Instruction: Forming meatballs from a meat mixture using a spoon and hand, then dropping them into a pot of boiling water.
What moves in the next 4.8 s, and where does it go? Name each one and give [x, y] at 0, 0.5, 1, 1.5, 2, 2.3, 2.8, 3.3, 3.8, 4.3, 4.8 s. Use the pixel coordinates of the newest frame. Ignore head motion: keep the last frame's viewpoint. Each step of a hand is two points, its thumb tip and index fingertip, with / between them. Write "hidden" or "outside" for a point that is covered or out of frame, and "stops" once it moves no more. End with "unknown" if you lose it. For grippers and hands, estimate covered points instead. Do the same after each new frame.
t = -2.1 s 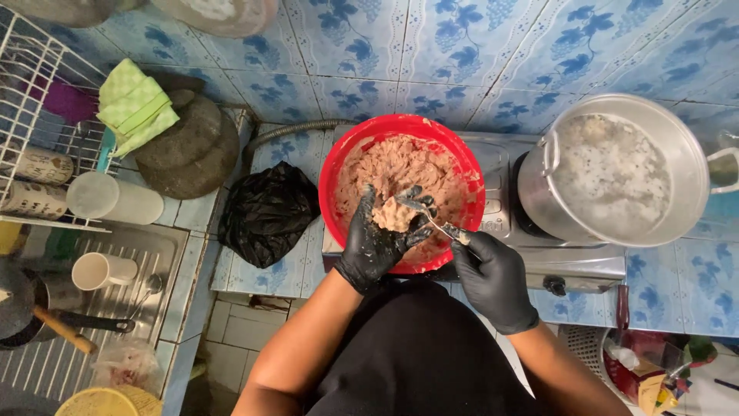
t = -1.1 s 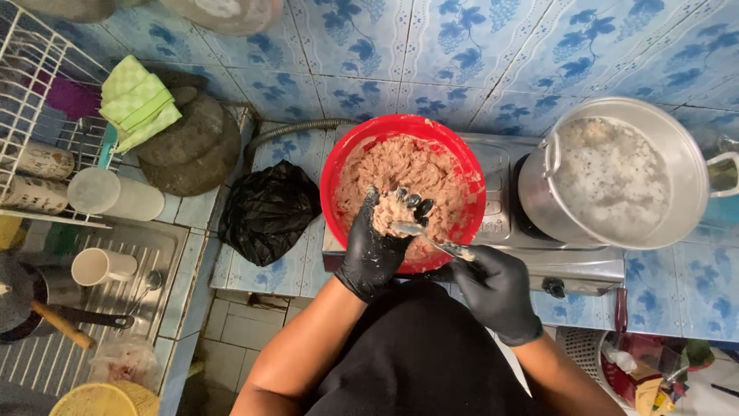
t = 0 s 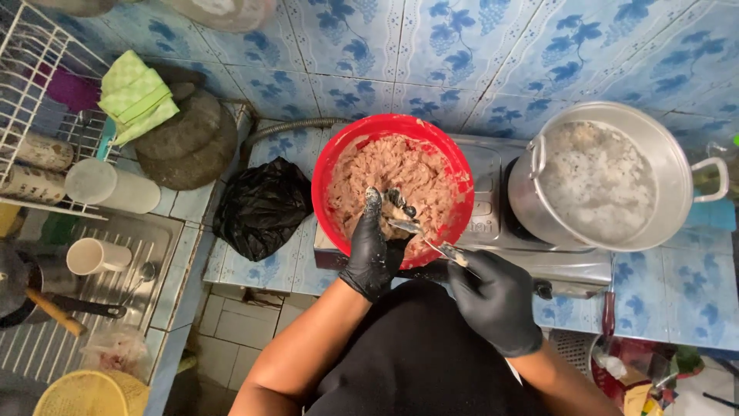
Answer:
metal spoon: [433, 244] [465, 251] [465, 261] [482, 246] [487, 248] [502, 220] [500, 230] [506, 225] [507, 229] [519, 243] [517, 233]
raw meatball: [395, 220] [409, 228] [422, 228] [441, 229] [432, 221] [445, 223] [448, 230] [438, 229] [449, 223] [449, 219] [450, 226]
left hand: [373, 189]/[409, 178] [365, 198]/[432, 180] [398, 206]/[432, 187] [424, 205]/[445, 193] [407, 191]/[443, 178] [427, 206]/[447, 194] [398, 197]/[447, 163] [414, 194]/[443, 175] [425, 187]/[488, 188] [422, 189]/[454, 193] [433, 189]/[468, 201]
right hand: [455, 263]/[452, 261] [490, 274]/[486, 263] [491, 276]/[484, 271] [506, 267]/[503, 264] [512, 267]/[507, 259] [522, 247]/[515, 227] [520, 252]/[511, 248] [538, 252]/[549, 270] [539, 252]/[537, 260] [543, 262]/[530, 258] [549, 259]/[541, 256]

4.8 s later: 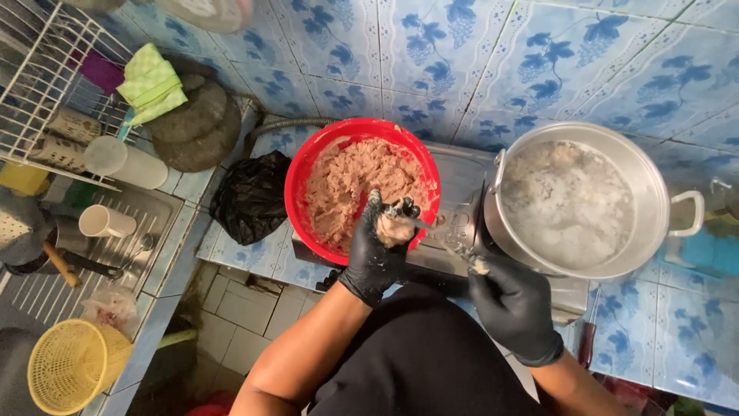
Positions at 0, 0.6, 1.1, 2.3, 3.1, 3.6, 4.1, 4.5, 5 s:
metal spoon: [450, 243] [435, 254] [453, 245] [416, 260] [433, 216] [413, 239] [401, 257] [415, 244] [400, 256]
raw meatball: [394, 229] [397, 239] [404, 238] [378, 226] [352, 222] [370, 219] stops
left hand: [381, 192]/[415, 207] [386, 228]/[393, 235] [383, 194]/[428, 200] [356, 194]/[386, 182] [328, 196]/[350, 191] [343, 183]/[378, 165] [334, 189]/[373, 179] [344, 191]/[378, 180] [344, 182]/[392, 171]
right hand: [476, 272]/[470, 268] [457, 282]/[450, 280] [470, 276]/[464, 257] [440, 279]/[455, 300] [452, 242]/[446, 231] [436, 263]/[427, 257] [431, 279]/[419, 288] [440, 262]/[429, 274] [425, 276]/[414, 284]

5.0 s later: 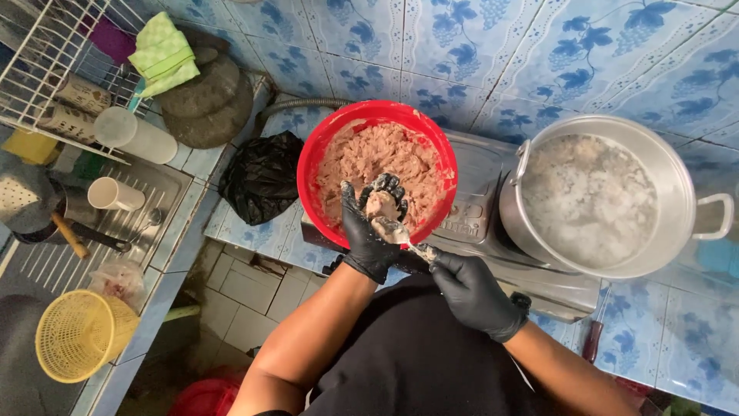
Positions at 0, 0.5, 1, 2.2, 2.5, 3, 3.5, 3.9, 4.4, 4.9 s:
metal spoon: [411, 245] [443, 218] [439, 212] [425, 236] [440, 222] [435, 229] [431, 234] [425, 237] [433, 244] [432, 257]
raw meatball: [382, 208] [365, 209] [360, 206] [395, 220] [390, 210] [394, 212] [393, 226] [391, 233] [394, 230] [385, 218]
left hand: [360, 166]/[410, 157] [333, 178]/[365, 171] [338, 169]/[368, 169] [352, 189]/[387, 167] [368, 184]/[396, 177] [376, 184]/[404, 179] [363, 179]/[418, 171] [369, 177]/[428, 179] [362, 180]/[412, 171] [369, 188]/[402, 178]
right hand: [436, 266]/[424, 274] [452, 239]/[455, 232] [453, 229]/[454, 229] [439, 258]/[430, 251] [452, 240]/[453, 234] [450, 248]/[444, 248] [450, 262]/[440, 238] [442, 265]/[435, 244] [453, 270]/[445, 250] [447, 275]/[442, 260]

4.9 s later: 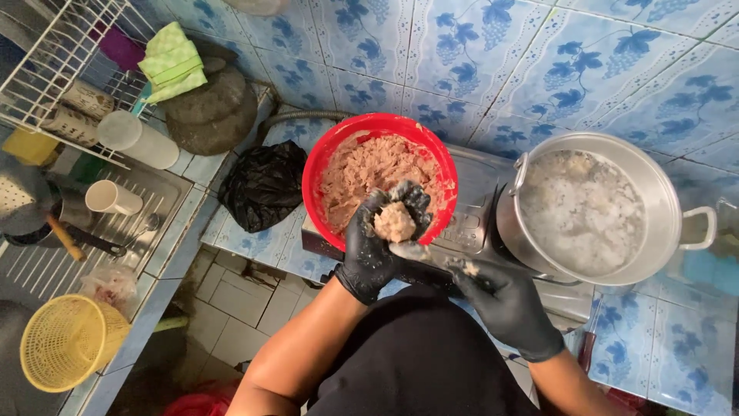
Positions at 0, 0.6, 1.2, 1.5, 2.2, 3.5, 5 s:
metal spoon: [439, 260] [419, 250] [431, 237] [433, 238] [407, 226] [388, 226] [404, 233]
raw meatball: [394, 222] [379, 217] [373, 209] [379, 206] [378, 223] [365, 216] [371, 215]
left hand: [379, 192]/[410, 183] [362, 186]/[406, 184] [360, 175]/[406, 173] [353, 164]/[409, 165] [356, 169]/[398, 193] [357, 163]/[409, 172] [365, 181]/[398, 184]
right hand: [454, 278]/[449, 263] [438, 265]/[439, 269] [439, 261]/[436, 248] [450, 261]/[445, 249] [420, 254]/[420, 230] [406, 258]/[403, 249] [416, 262]/[422, 247]

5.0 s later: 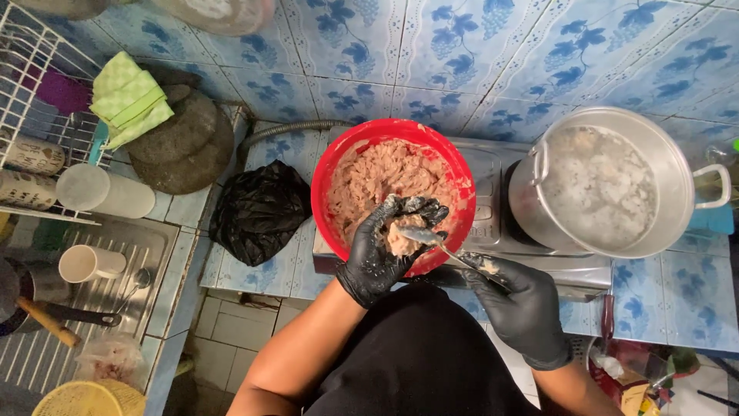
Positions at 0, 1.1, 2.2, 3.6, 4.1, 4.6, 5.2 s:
metal spoon: [447, 250] [454, 245] [458, 254] [588, 256] [570, 269] [590, 255] [601, 247]
raw meatball: [405, 236] [404, 243] [411, 240] [521, 247] [545, 234] [548, 238] [567, 237]
left hand: [393, 201]/[425, 196] [379, 185]/[441, 190] [395, 189]/[421, 216] [498, 195]/[541, 186] [508, 199]/[539, 170] [518, 198]/[573, 198] [545, 195]/[596, 201]
right hand: [468, 279]/[471, 261] [475, 274]/[475, 254] [488, 279]/[482, 261] [621, 293]/[610, 281] [591, 293]/[585, 309] [621, 286]/[606, 270] [635, 285]/[624, 269]

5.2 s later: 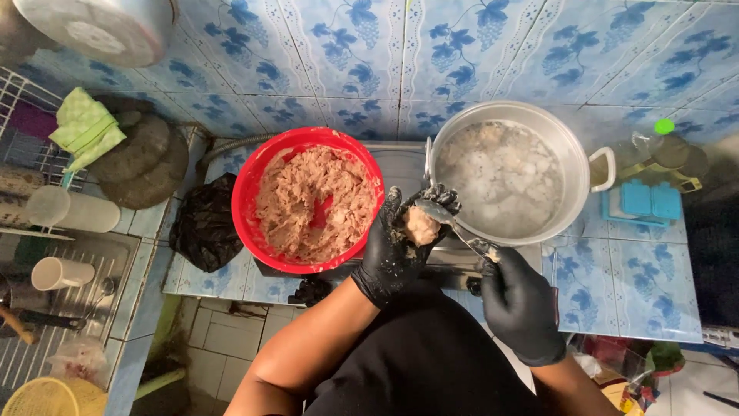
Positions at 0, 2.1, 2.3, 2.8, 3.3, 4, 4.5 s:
metal spoon: [461, 232] [477, 250] [483, 250] [491, 251] [491, 257] [507, 252] [549, 222]
raw meatball: [421, 224] [433, 234] [439, 237] [459, 222] [469, 226] [485, 218] [526, 196]
left hand: [398, 186]/[445, 189] [433, 203]/[464, 212] [444, 209]/[466, 210] [444, 196]/[458, 186] [483, 231]/[487, 183] [506, 238]/[512, 195] [486, 216]/[489, 186]
right hand: [489, 267]/[481, 252] [499, 282]/[489, 272] [506, 277]/[505, 280] [512, 273]/[499, 267] [509, 274]/[508, 290] [524, 268]/[514, 276] [553, 233]/[549, 227]

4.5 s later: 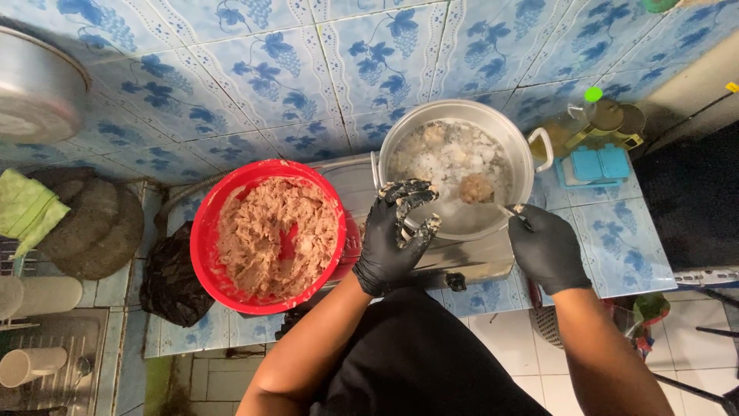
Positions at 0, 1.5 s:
metal spoon: [503, 209] [319, 232]
left hand: [437, 219]/[433, 191] [247, 257]/[252, 252]
right hand: [508, 219]/[506, 213] [332, 244]/[334, 239]

